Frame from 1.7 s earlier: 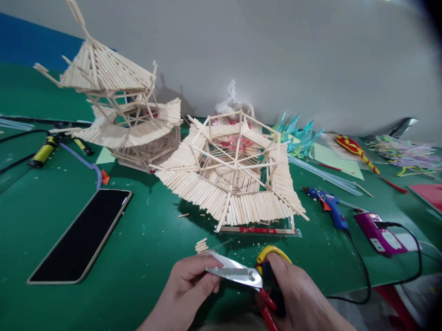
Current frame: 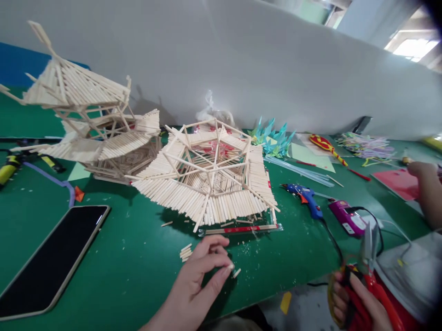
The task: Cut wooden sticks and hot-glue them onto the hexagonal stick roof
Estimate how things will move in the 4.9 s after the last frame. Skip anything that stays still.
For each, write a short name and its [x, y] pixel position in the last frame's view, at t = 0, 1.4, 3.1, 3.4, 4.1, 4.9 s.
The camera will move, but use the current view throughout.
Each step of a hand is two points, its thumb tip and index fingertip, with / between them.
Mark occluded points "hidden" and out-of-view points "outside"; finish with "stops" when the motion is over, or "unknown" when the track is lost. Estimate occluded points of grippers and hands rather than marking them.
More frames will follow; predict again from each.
red and yellow scissors: [366, 273] [289, 223] stops
short wooden stick piece: [231, 267] [276, 289] hidden hidden [171, 206] [178, 162]
left hand: [227, 268]/[237, 273] [278, 295]/[283, 300] unknown
right hand: [345, 273]/[331, 282] [341, 244]/[342, 270] [305, 206]/[298, 192] [290, 160]/[278, 162] [308, 191]/[311, 163] [300, 185]/[295, 180]

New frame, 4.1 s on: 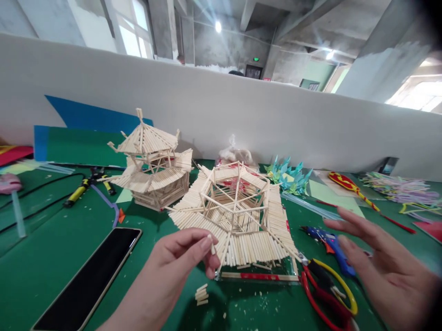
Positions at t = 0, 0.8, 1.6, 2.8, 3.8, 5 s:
blue hot glue gun: [330, 243] [330, 243] [343, 234] [290, 209] [290, 215] [285, 211]
short wooden stick piece: [211, 244] [219, 207] [218, 195] [221, 204] stops
left hand: [214, 241]/[218, 250] [222, 217]/[223, 209] [215, 195]/[220, 191] [222, 208]/[229, 210] stops
right hand: [330, 244]/[331, 215] [322, 233]/[317, 227] [344, 244]/[342, 250] [303, 241]/[286, 217] [302, 250]/[297, 221] [302, 244]/[294, 220]

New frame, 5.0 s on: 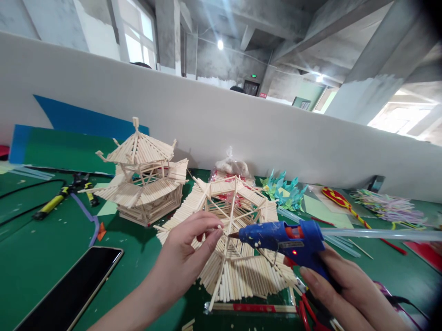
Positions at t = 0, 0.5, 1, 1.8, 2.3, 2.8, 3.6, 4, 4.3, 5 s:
blue hot glue gun: [290, 242] [290, 241] [293, 241] [297, 240] [301, 240] [303, 241] [301, 243] [292, 241] [290, 244] [290, 248]
short wooden stick piece: [220, 227] [220, 227] [220, 227] [228, 226] [231, 228] stops
left hand: [220, 231]/[229, 235] [221, 230]/[228, 235] [222, 230]/[229, 238] [226, 228]/[236, 236] [229, 229]/[236, 238] stops

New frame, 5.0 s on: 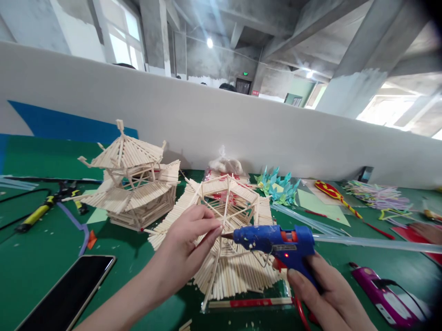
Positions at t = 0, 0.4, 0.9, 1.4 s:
right hand: [290, 274]/[281, 264] [288, 267]/[283, 245] [288, 263]/[281, 245] [290, 274]/[282, 258]

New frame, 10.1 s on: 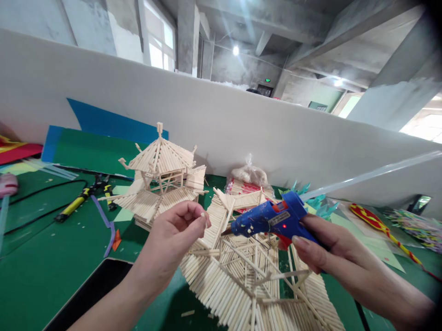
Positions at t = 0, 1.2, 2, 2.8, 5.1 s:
short wooden stick piece: [205, 218] [205, 226] [205, 226] [205, 229] hidden
left hand: [209, 214]/[206, 222] [207, 223]/[205, 227] [208, 226]/[205, 230] [208, 227]/[206, 231] unknown
right hand: [293, 239]/[296, 255] [291, 239]/[294, 251] [292, 239]/[294, 254] [290, 236]/[292, 250] [291, 237]/[287, 249]

